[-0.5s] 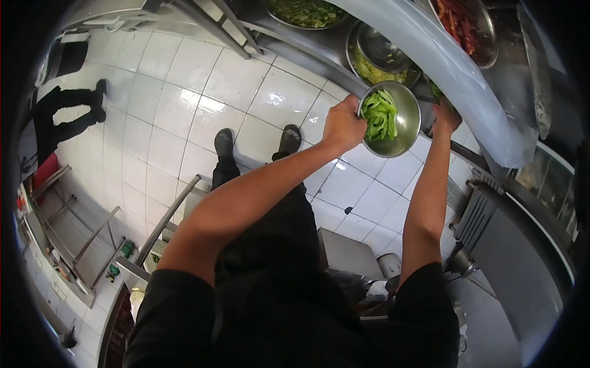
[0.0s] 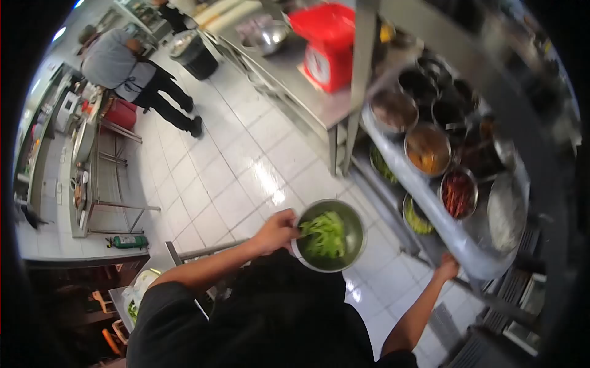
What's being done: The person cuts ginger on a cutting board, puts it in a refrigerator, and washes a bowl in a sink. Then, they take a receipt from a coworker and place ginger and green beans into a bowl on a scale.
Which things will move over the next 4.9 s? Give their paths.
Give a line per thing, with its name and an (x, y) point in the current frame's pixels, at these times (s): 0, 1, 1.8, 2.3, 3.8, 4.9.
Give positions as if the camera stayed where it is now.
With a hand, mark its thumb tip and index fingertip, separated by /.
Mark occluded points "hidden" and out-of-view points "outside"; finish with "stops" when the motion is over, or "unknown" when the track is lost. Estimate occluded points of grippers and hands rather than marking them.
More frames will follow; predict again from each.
steel bowl of green beans: (327, 236) (330, 9) (328, 9) (328, 9) (328, 9) (326, 1)
handful of green beans: (442, 217) (269, 32) outside hidden hidden hidden
left hand: (301, 231)/(298, 225) outside/(280, 6) (199, 59)/(203, 61) (240, 76)/(244, 79) (251, 132)/(252, 134) outside
right hand: (455, 256)/(453, 254) (267, 27)/(276, 24) outside (345, 196)/(344, 193) (361, 205)/(361, 199) (305, 116)/(308, 113)

